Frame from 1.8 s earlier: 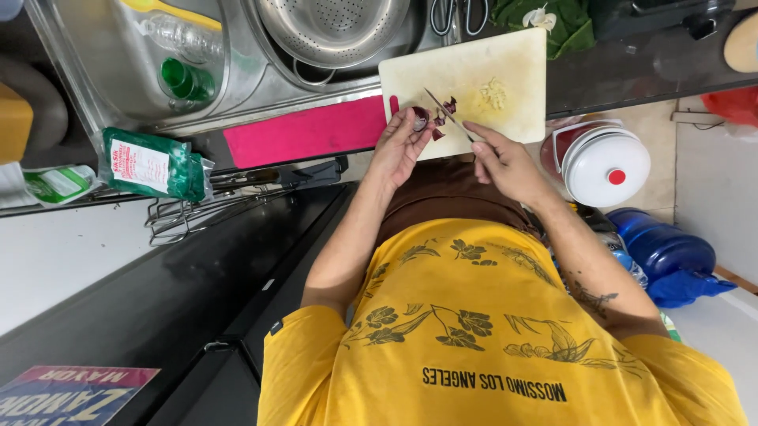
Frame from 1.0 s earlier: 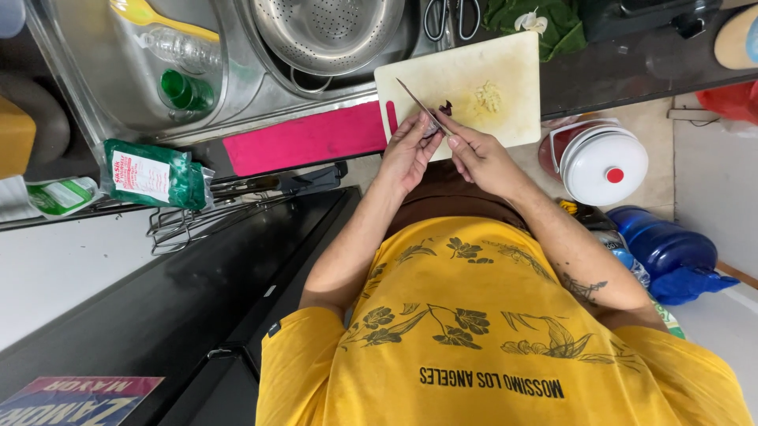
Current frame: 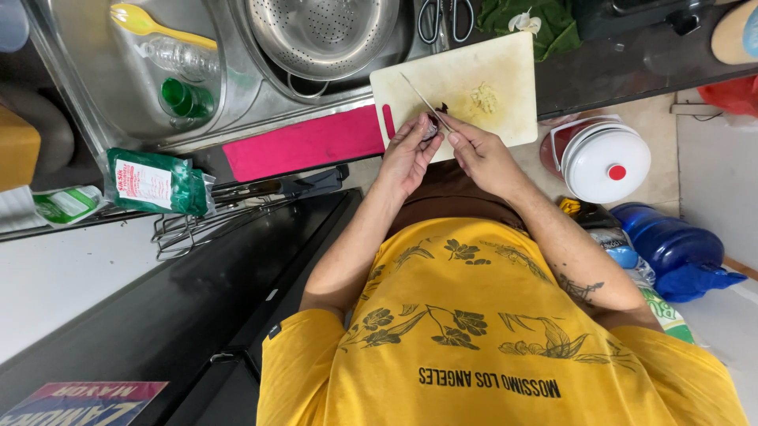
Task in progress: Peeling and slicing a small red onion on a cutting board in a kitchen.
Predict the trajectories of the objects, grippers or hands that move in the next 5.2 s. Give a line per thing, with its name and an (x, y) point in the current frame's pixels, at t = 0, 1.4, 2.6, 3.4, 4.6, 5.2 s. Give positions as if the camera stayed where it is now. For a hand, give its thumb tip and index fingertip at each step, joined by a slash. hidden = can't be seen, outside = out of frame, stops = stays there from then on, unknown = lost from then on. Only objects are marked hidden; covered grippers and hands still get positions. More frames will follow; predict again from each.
kitchen knife with black handle: (437, 115) (429, 128) stops
right hand: (453, 136)/(438, 118) (448, 150)/(434, 124) stops

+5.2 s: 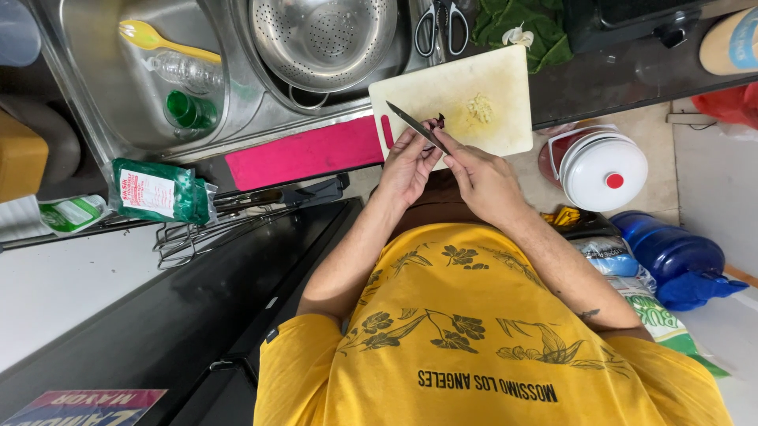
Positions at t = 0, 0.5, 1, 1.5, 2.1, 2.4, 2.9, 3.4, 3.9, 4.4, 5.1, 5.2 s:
kitchen knife with black handle: (430, 136) (445, 119) (439, 122) (420, 134) (428, 130) (416, 143) (420, 142) (423, 130) (425, 125) (437, 119) (425, 142) (425, 141)
small red onion: (428, 135) (431, 137) (409, 121) (409, 119) (416, 130) (413, 126) (416, 127) (421, 133) (421, 130) (421, 124) stops
left hand: (425, 128)/(430, 122) (423, 128)/(437, 120) (394, 117)/(417, 110) (391, 114)/(418, 120) (395, 113)/(423, 120) (395, 116)/(421, 120) (399, 119)/(417, 128) (403, 122)/(417, 126) (409, 119)/(430, 116) (426, 136)/(424, 106) (424, 140)/(429, 104) (426, 141)/(432, 104)
right hand: (447, 158)/(434, 132) (462, 146)/(448, 125) (460, 148)/(448, 128) (436, 156)/(428, 116) (438, 149)/(423, 117) (431, 160)/(419, 127) (441, 162)/(427, 125) (446, 154)/(429, 126) (450, 147)/(429, 126) (460, 144)/(442, 121) (451, 161)/(435, 128) (451, 158)/(435, 125)

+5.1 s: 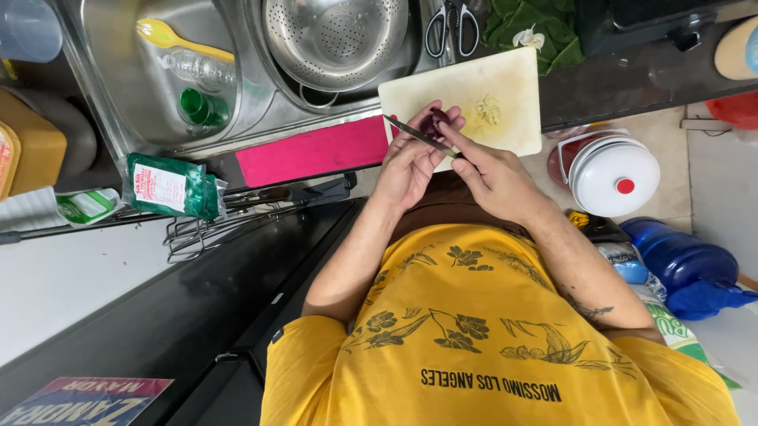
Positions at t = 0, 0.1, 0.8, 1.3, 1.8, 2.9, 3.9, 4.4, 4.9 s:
kitchen knife with black handle: (434, 143) (434, 142) (493, 97) (435, 121) (449, 113) (421, 139) (418, 126) (425, 120) (454, 104)
small red onion: (434, 127) (434, 125) (420, 132) (399, 126) (410, 142) (422, 128) (421, 124) (423, 121) (416, 132)
left hand: (433, 141)/(439, 105) (434, 142)/(441, 106) (416, 148)/(432, 102) (381, 135)/(403, 106) (390, 156)/(404, 108) (427, 148)/(414, 114) (427, 132)/(410, 112) (422, 135)/(413, 105) (431, 130)/(423, 109)
right hand: (459, 162)/(444, 130) (459, 159)/(444, 127) (500, 119)/(478, 104) (446, 134)/(450, 133) (463, 128)/(456, 111) (444, 160)/(428, 127) (442, 153)/(425, 125) (444, 149)/(428, 117) (467, 127)/(459, 99)

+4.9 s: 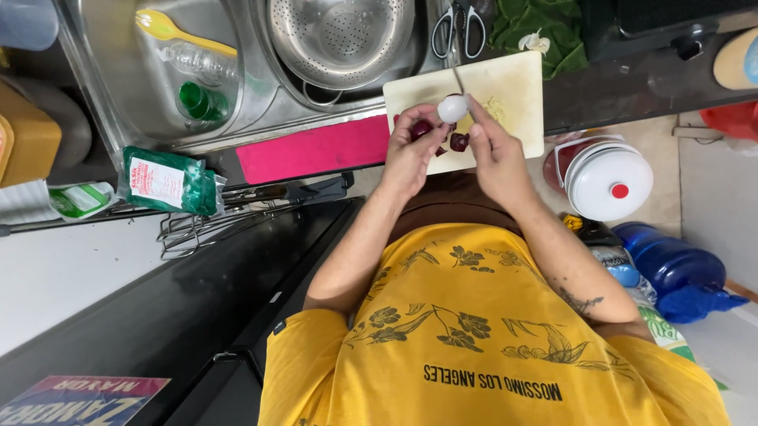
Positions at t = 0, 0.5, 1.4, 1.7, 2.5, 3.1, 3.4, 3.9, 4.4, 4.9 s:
kitchen knife with black handle: (467, 102) (463, 114) (544, 140) (553, 163) (472, 127) (468, 113) (438, 121) (485, 128) (624, 206) outside
small red onion: (422, 130) (423, 124) (421, 112) stops
bunch of dark red onion skin scraps: (456, 141) (456, 141) (480, 132) (482, 129) (475, 124) (459, 124) (440, 136) (448, 135) (524, 138) (495, 159)
onion outer layer, white inside: (452, 109) (457, 128) hidden hidden (424, 145) (428, 142) (428, 138) (440, 137) (501, 137) (484, 158)
left hand: (439, 128)/(432, 107) (431, 133)/(433, 109) (441, 154)/(462, 145) (442, 154)/(459, 142) (428, 157)/(435, 130) (433, 156)/(433, 120) (438, 150)/(437, 109) (449, 145)/(451, 127) (509, 147)/(511, 132) (500, 152)/(482, 135)
right hand: (479, 126)/(471, 97) (475, 132)/(469, 117) (549, 166)/(549, 145) (553, 186)/(556, 166) (450, 153)/(473, 133) (445, 129)/(459, 122) (437, 142)/(448, 135) (455, 133)/(475, 131) (609, 189)/(620, 203) (741, 245)/outside

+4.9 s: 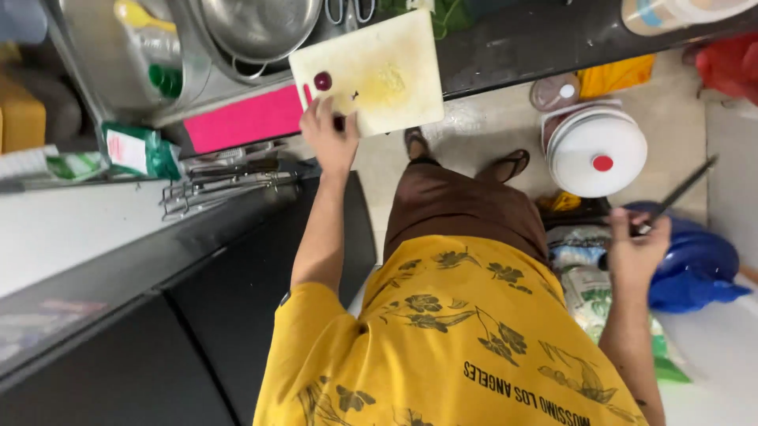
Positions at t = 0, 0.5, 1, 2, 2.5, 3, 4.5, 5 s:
kitchen knife with black handle: (663, 207) (657, 207) (636, 184) (606, 176) (620, 219) (693, 287) (382, 135) (323, 124)
small red onion: (322, 80) (322, 80) (322, 80) (322, 80) (322, 80) (322, 80) (326, 88) (332, 102)
left hand: (352, 115)/(330, 99) (308, 111)/(308, 109) (314, 123)/(317, 113) (316, 122)/(321, 112) (356, 125)/(347, 106) (722, 124)/(754, 109) (315, 102)/(311, 91) (311, 114)/(313, 106)
right hand: (619, 210)/(636, 223) (616, 210)/(635, 223) (596, 188)/(613, 201) (570, 182)/(587, 193) (603, 203)/(613, 213) (660, 281)/(658, 296) (392, 148)/(398, 135) (330, 142)/(340, 128)

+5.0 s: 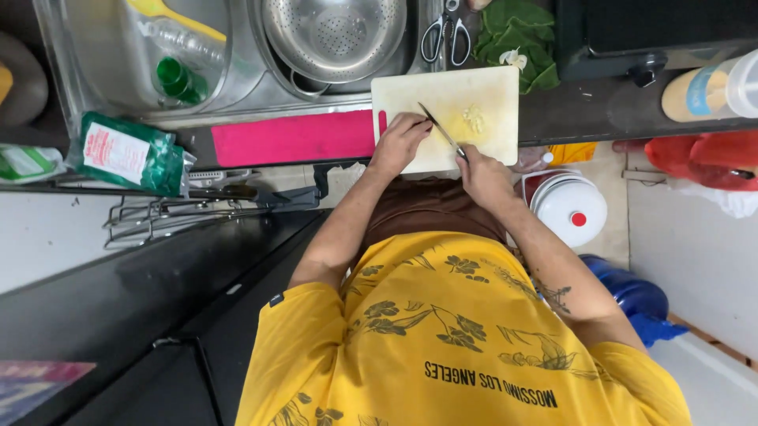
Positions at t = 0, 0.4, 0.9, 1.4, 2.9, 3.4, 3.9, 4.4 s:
red onion slice: hidden hidden hidden hidden (427, 115) (437, 110) (443, 104) (443, 104)
left hand: (428, 130)/(433, 122) (424, 124)/(429, 121) (423, 122)/(428, 118) stops

